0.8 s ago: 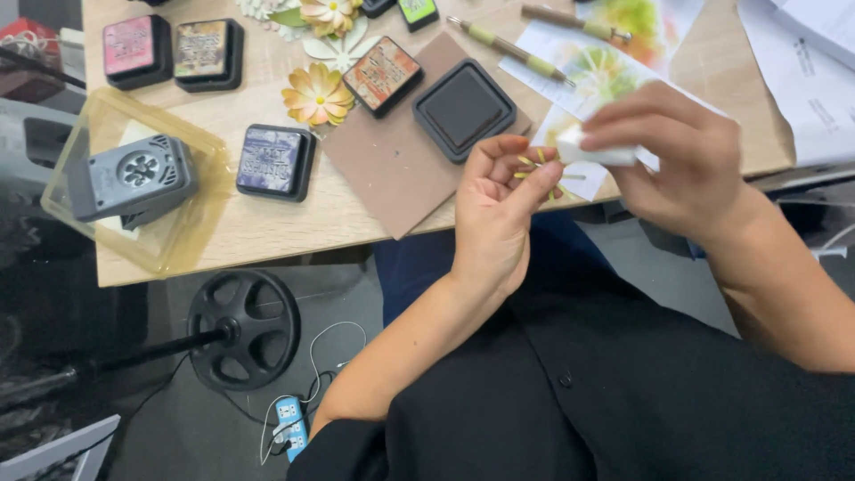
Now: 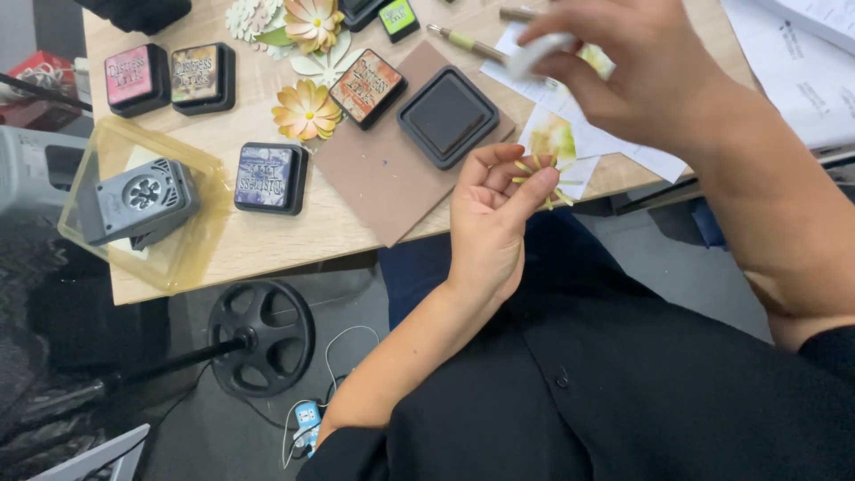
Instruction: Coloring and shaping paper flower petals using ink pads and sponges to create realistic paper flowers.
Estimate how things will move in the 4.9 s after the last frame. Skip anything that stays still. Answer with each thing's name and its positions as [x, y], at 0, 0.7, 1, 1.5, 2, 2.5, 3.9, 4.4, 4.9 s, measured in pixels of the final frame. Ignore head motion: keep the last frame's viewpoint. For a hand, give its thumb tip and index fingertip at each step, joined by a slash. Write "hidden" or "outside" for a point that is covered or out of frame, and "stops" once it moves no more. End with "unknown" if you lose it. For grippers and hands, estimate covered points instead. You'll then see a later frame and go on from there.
white wedge sponge: [537, 53] [575, 139] [606, 136] [627, 160] [635, 158] [604, 166] [556, 150] [592, 138] [600, 170]
small yellow paper flower with thin petals: [544, 175] [533, 168] [539, 173] [548, 174] [550, 165] [537, 170] [499, 179] [510, 170] [520, 173]
left hand: [550, 178]/[520, 155] [538, 174]/[501, 153] [546, 177]/[507, 154] [557, 177]/[514, 155] [548, 170]/[515, 151] [540, 170]/[509, 151] [506, 174]/[464, 158] [516, 172]/[479, 158] [522, 169]/[484, 162]
right hand: [533, 69]/[521, 57] [588, 142]/[569, 126] [602, 142]/[588, 132] [622, 145]/[611, 148] [623, 160]/[626, 145] [606, 157]/[601, 148] [556, 139]/[540, 139] [586, 138]/[585, 126] [609, 156]/[585, 158]

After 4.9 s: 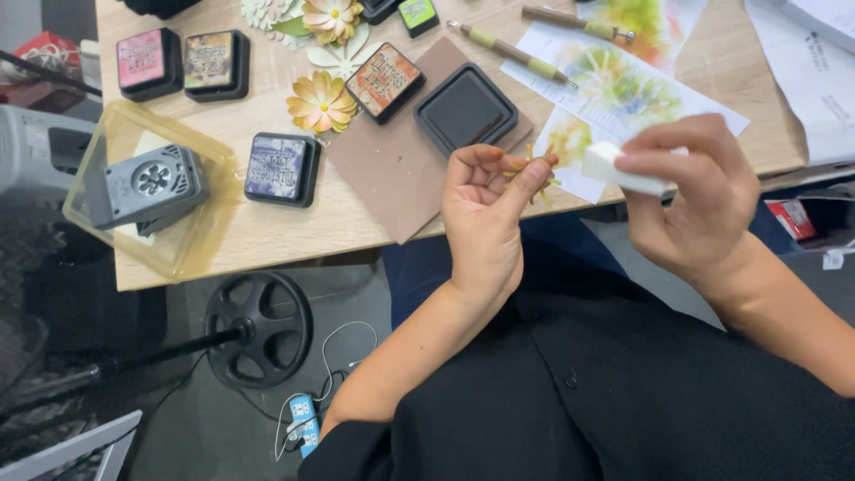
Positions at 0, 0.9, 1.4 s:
white wedge sponge: [619, 170] [622, 168] [617, 188]
right hand: [628, 155]/[604, 157] [622, 163]/[608, 161] [622, 181]/[603, 182]

